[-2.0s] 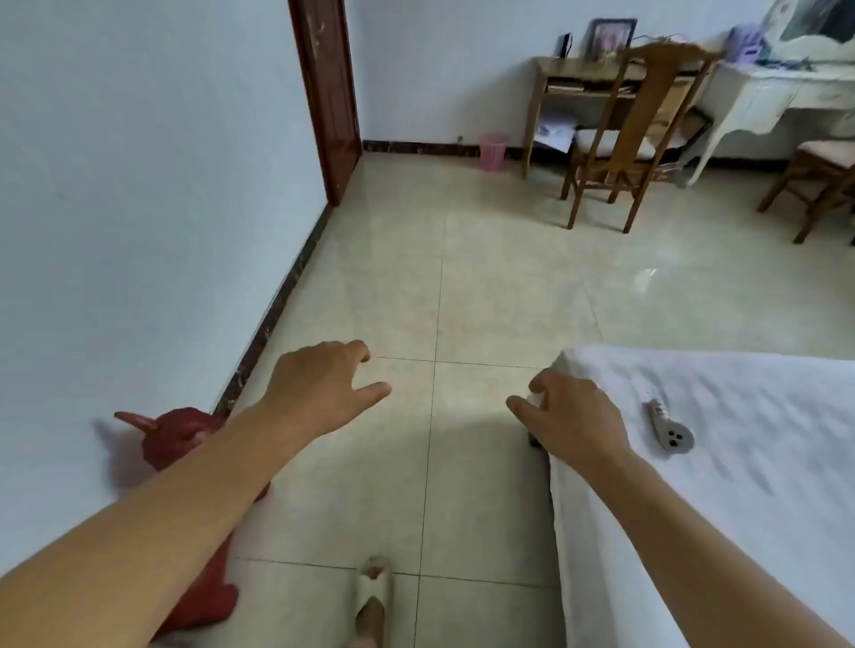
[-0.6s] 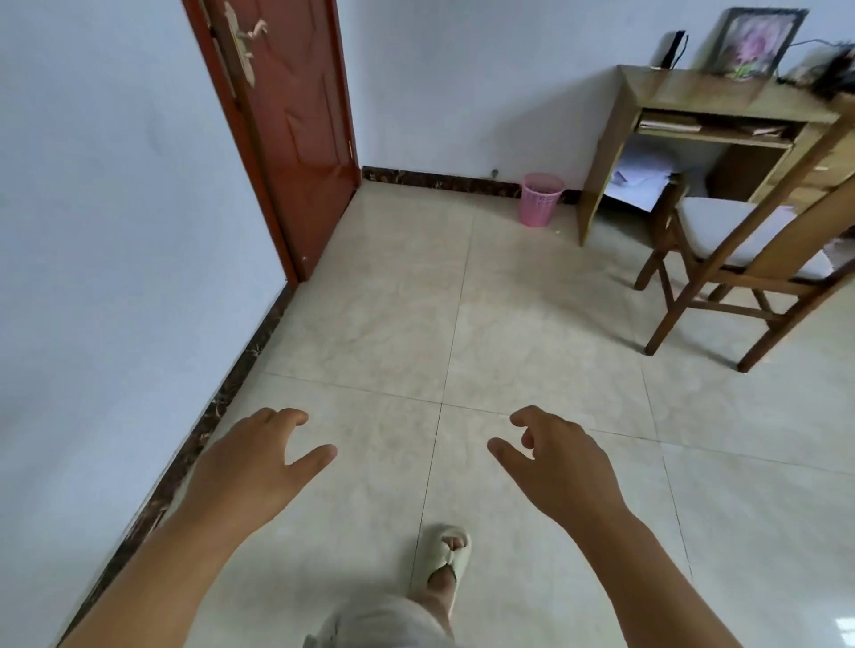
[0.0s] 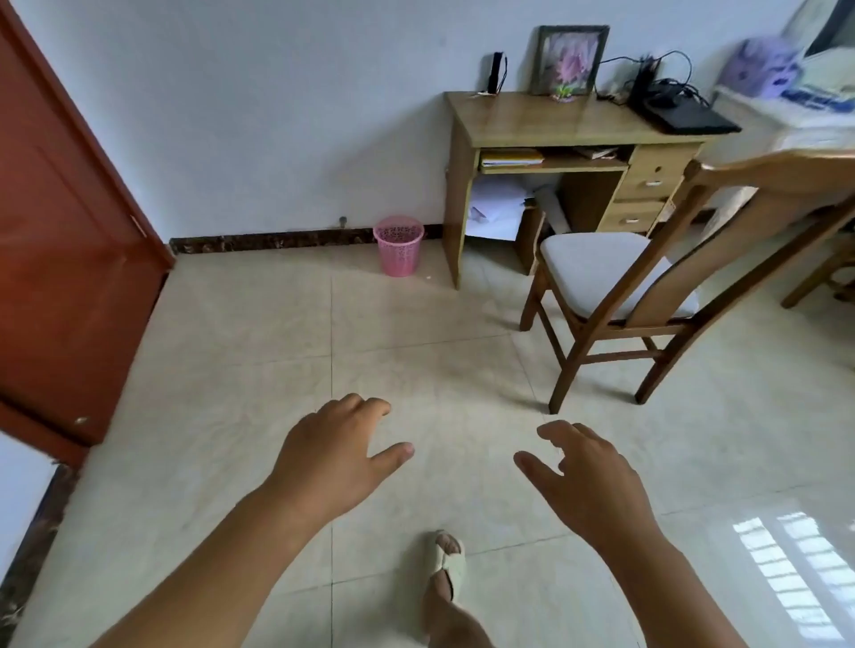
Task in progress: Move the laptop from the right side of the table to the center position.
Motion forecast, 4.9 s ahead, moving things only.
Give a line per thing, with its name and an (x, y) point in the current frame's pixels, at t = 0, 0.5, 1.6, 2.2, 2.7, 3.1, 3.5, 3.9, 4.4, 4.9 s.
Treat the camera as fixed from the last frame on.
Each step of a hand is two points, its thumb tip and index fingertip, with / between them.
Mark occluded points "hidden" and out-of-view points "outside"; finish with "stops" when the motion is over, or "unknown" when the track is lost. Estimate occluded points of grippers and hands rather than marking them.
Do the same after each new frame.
left hand: (417, 435)/(397, 391) (419, 204)/(405, 195) (521, 88)/(517, 87) (533, 74)/(527, 75) (554, 68)/(546, 70) (618, 74)/(608, 76) (671, 69)/(663, 70) (675, 82)/(670, 81) (682, 93)/(680, 84) (674, 108)/(671, 99)
right hand: (515, 449)/(533, 424) (477, 210)/(489, 207) (545, 94)/(555, 98) (551, 78)/(558, 82) (567, 74)/(572, 78) (626, 78)/(627, 82) (683, 75)/(686, 80) (702, 91)/(710, 94) (705, 102)/(714, 105) (704, 109)/(712, 113)

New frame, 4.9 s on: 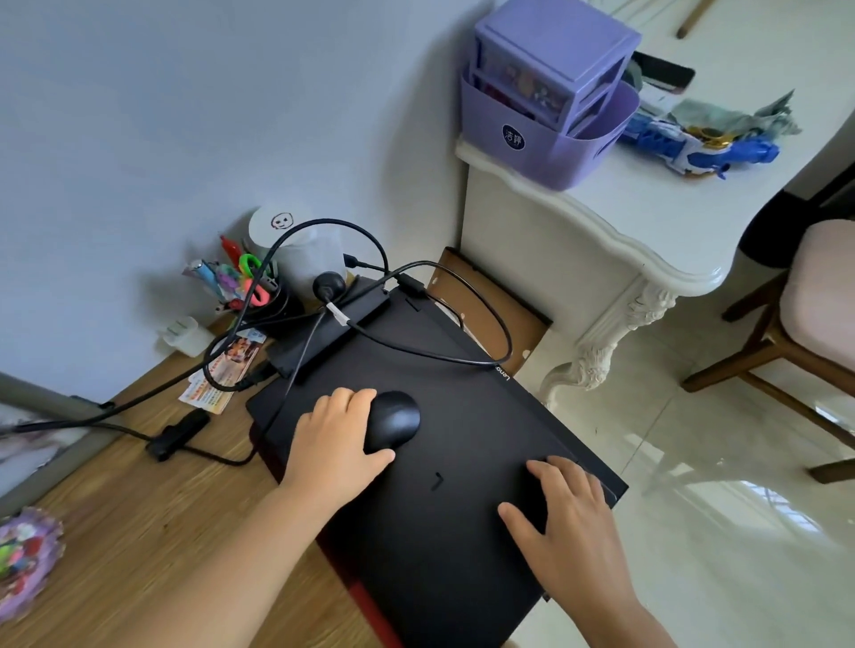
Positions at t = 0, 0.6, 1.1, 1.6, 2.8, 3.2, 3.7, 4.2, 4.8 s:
black Lenovo laptop: (438, 474) (438, 474) (438, 474) (438, 474) (430, 472) (449, 503) (466, 579) (473, 633) outside
black wireless mouse: (381, 422) (322, 459) (256, 522) (215, 572) stops
left hand: (397, 441)/(373, 380) (339, 484)/(314, 421) (277, 542)/(259, 477) (336, 409)/(324, 365) (369, 406)/(298, 370) (373, 449)/(302, 421) (373, 527)/(289, 496) (362, 568)/(271, 517) outside/(65, 643)
right hand: (499, 496)/(523, 451) (450, 510)/(475, 458) (437, 532)/(465, 479) (506, 537)/(539, 497) (474, 536)/(577, 485) (514, 544)/(614, 506) (546, 635)/(663, 588) outside outside/(556, 599)

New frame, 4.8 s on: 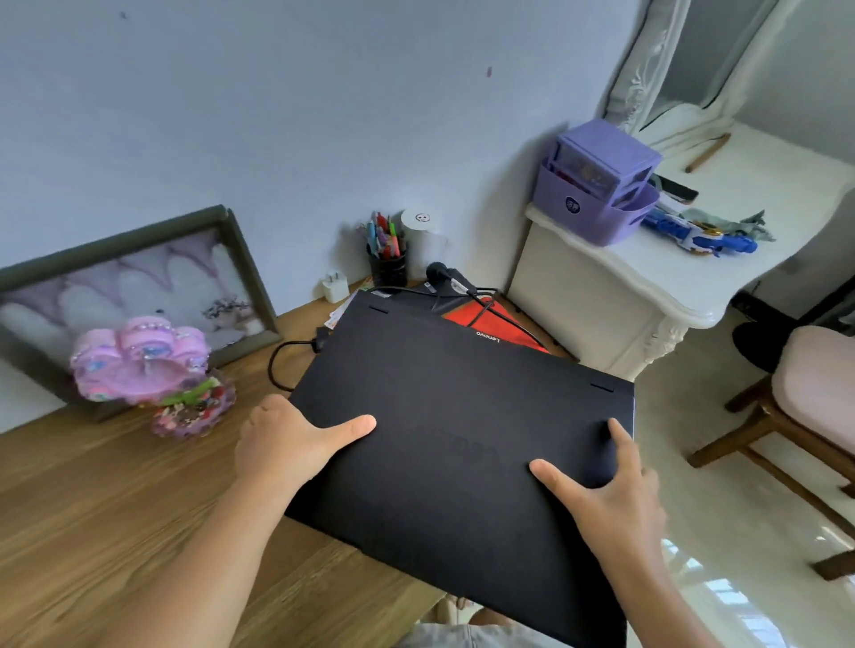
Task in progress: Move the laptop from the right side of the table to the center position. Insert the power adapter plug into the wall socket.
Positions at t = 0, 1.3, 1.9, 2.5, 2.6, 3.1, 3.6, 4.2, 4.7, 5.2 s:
black Lenovo laptop: (461, 452) (152, 647) (171, 635) (175, 637) (173, 634) (172, 597) stops
left hand: (371, 416)/(288, 412) outside outside outside outside (128, 575)/(80, 544) (389, 388)/(370, 357) (470, 344)/(430, 275) (430, 318)/(419, 298) (430, 323)/(412, 285)
right hand: (533, 460)/(609, 416) (224, 575)/(279, 467) (236, 564)/(296, 458) (246, 569)/(299, 462) (240, 573)/(299, 465) (294, 490)/(311, 470) (448, 373)/(454, 363) (472, 335)/(473, 302) (477, 304)/(471, 280) (481, 301)/(475, 297)

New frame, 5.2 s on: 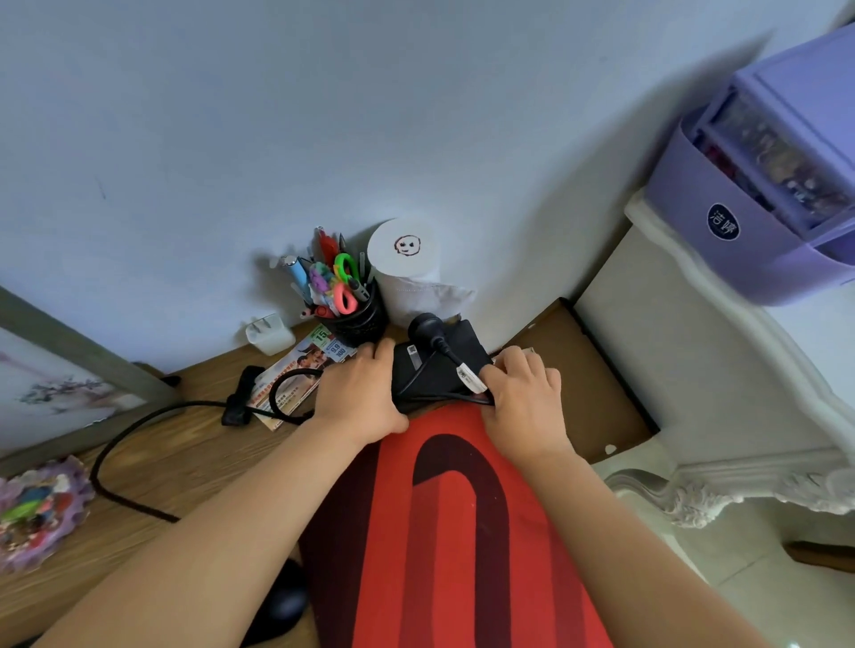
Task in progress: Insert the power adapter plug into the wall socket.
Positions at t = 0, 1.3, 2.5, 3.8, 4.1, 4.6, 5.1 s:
black power adapter with cables: (427, 366) (335, 594) outside outside outside outside outside
left hand: (401, 419)/(388, 343) outside/(173, 592) unknown

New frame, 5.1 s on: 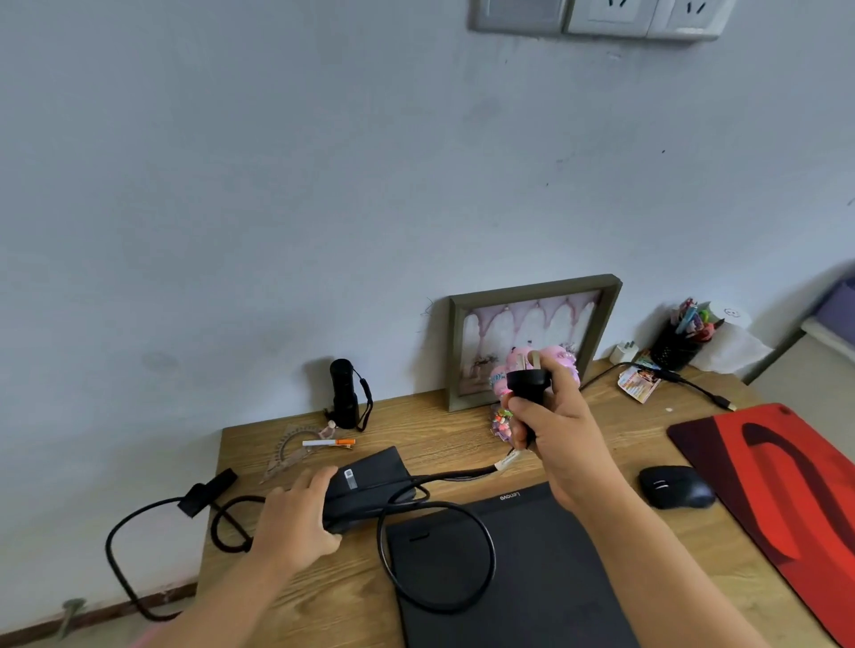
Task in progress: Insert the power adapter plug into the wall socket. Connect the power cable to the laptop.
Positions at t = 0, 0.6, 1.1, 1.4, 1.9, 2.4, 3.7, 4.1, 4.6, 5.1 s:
black power adapter with cables: (355, 490) (337, 502) (350, 525) (523, 301) (582, 210) (579, 175) (394, 477) (387, 498) (368, 495) (356, 496)
left hand: (349, 529)/(336, 457) (378, 539)/(393, 491) (368, 382)/(365, 399) (450, 309)/(423, 341) (515, 217)/(522, 231) (524, 184)/(526, 204) (502, 262)/(501, 280) (470, 402)/(436, 427) (411, 421)/(417, 414) (440, 427)/(436, 441)
right hand: (510, 401)/(523, 351) (499, 352)/(518, 313) (582, 255)/(614, 198) (608, 169)/(644, 134) (656, 68)/(673, 46) (630, 18)/(643, 22) (620, 144)/(614, 160) (565, 466)/(563, 468) (515, 470)/(516, 465) (486, 474)/(485, 479)

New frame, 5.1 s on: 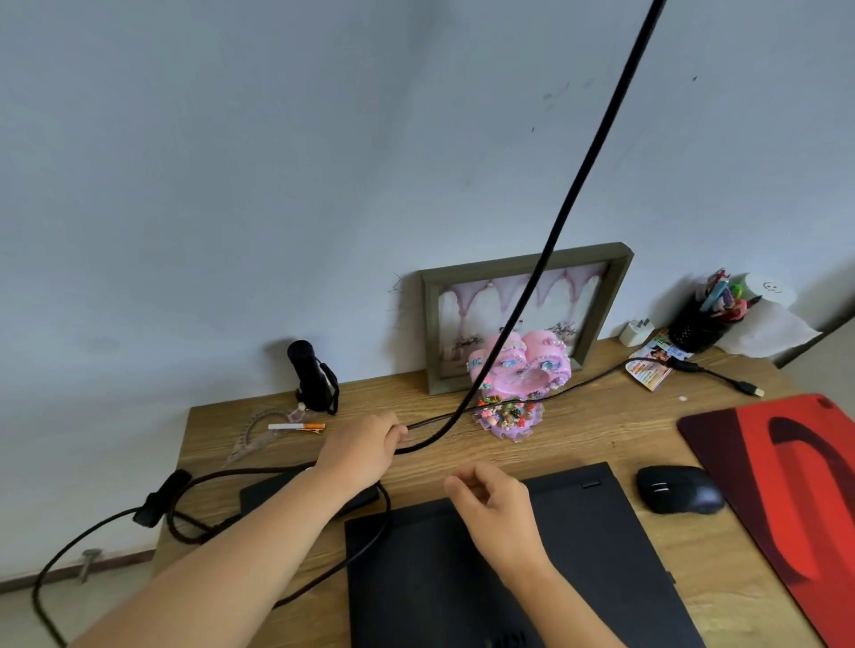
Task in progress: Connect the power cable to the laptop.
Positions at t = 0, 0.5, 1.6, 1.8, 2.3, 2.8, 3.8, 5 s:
black power adapter with cables: (305, 494) (282, 533) (252, 542) (258, 546) (247, 547) (234, 558) (275, 523) (300, 462)
left hand: (404, 421)/(401, 434) (304, 495)/(317, 511) (244, 581)/(263, 563) (243, 547)/(248, 562) (165, 631)/(198, 631) outside (277, 619)/(287, 633) (312, 573)/(311, 584)
right hand: (445, 479)/(441, 486) (380, 508)/(381, 448) outside outside (262, 574)/(277, 506) (246, 574)/(234, 563) (341, 621)/(333, 609) (348, 513)/(351, 518)

